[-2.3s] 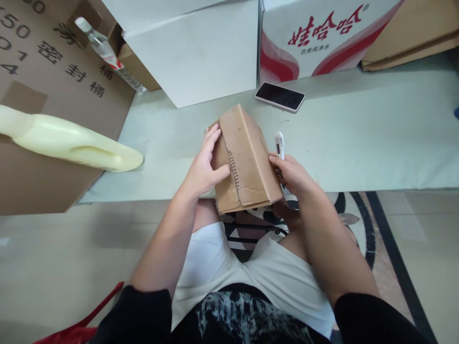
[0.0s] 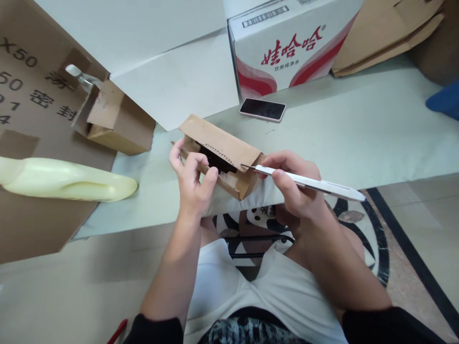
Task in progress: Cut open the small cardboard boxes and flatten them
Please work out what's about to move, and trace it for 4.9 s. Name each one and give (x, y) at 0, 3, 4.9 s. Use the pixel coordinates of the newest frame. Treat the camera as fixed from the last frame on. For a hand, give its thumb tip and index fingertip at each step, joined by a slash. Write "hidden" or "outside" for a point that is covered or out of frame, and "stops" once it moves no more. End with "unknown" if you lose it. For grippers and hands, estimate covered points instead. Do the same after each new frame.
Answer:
small brown cardboard box: (221, 158) (238, 156) (236, 155)
white utility knife: (308, 183) (288, 165) (286, 164)
left hand: (217, 167)/(206, 169) (206, 164)/(209, 169) (211, 175)/(210, 165)
right hand: (267, 170)/(260, 171) (272, 168)/(280, 154) (274, 168)/(279, 154)

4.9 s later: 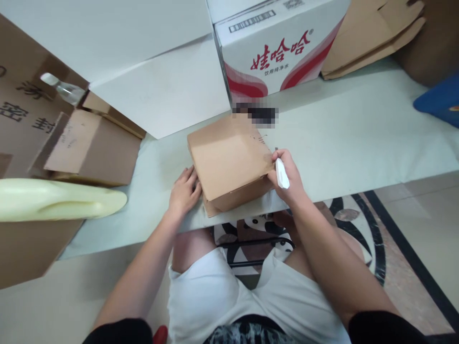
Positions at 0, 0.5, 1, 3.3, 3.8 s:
small brown cardboard box: (231, 162) (230, 163) (236, 168) (226, 193) (228, 188)
white utility knife: (282, 172) (284, 173) (294, 170) stops
left hand: (205, 183)/(204, 173) (203, 183)/(203, 169) (215, 179)/(205, 155) unknown
right hand: (269, 176)/(274, 162) (263, 165)/(274, 158) (271, 165)/(280, 161) (276, 161)/(282, 157) (274, 162)/(280, 159)

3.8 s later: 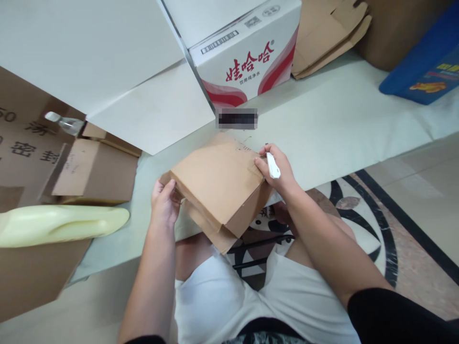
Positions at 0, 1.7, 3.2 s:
small brown cardboard box: (217, 191) (223, 185) (209, 186)
left hand: (176, 179)/(169, 176) (189, 172)/(183, 174) (185, 195)/(175, 188)
right hand: (255, 161)/(261, 157) (251, 164)/(257, 160) (246, 168)/(257, 165)

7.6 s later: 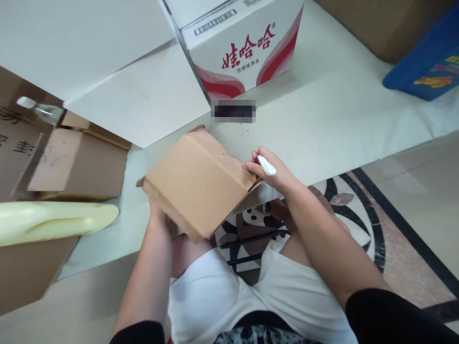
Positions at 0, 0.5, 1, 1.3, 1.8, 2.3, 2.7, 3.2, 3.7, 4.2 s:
small brown cardboard box: (199, 183) (207, 179) (207, 177) (208, 178) (213, 172) (204, 174) (199, 175) (204, 179) (210, 180) (210, 177)
white utility knife: (265, 164) (275, 162) (255, 167) (251, 166) (265, 164) (254, 177) (248, 180) (250, 182) (246, 178) (261, 169)
right hand: (243, 165)/(254, 160) (252, 152)/(261, 155) (235, 160)/(251, 157) (237, 160)/(249, 159) (242, 158)/(257, 155) (233, 170)/(249, 166) (229, 192)/(240, 174) (225, 192)/(230, 181) (239, 178)/(238, 168) (243, 164)/(251, 158)

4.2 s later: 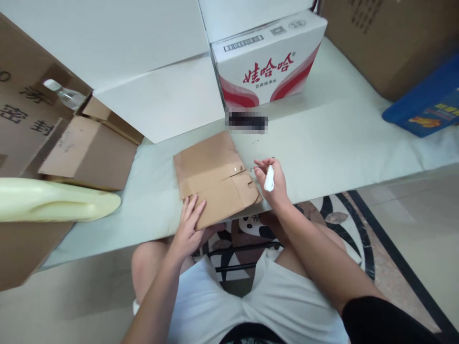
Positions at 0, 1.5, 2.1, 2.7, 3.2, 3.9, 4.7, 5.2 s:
small brown cardboard box: (215, 179) hidden (319, 71) stops
white utility knife: (270, 177) hidden (331, 124) (117, 155) (78, 156) (175, 168) (212, 196) (238, 159)
small cardboard box with clear tape: (88, 154) (88, 154) (88, 154) (88, 154) (104, 159) (176, 165) (195, 183) (204, 171)
left hand: (200, 222)/(205, 201) (214, 206)/(214, 201) (203, 204)/(210, 200) (186, 185)/(190, 191) (166, 184)/(173, 190) (100, 222)/(108, 207) (158, 176)/(160, 153) (151, 167)/(165, 157)

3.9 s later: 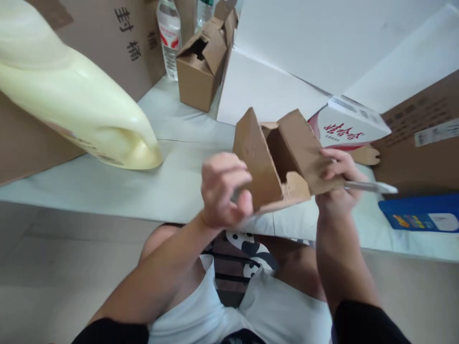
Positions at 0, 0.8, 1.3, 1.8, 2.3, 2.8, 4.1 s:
white utility knife: (366, 186) (335, 214) (335, 189) (341, 193) (347, 197) (323, 189) (318, 190)
small cardboard box with clear tape: (280, 162) (277, 186) (273, 177) (276, 176) (279, 176) (272, 175) (268, 193)
left hand: (245, 190)/(249, 177) (270, 166)/(279, 145) (263, 152)/(265, 148) unknown
right hand: (321, 170)/(318, 178) (306, 207)/(295, 200) (309, 182)/(301, 180) unknown

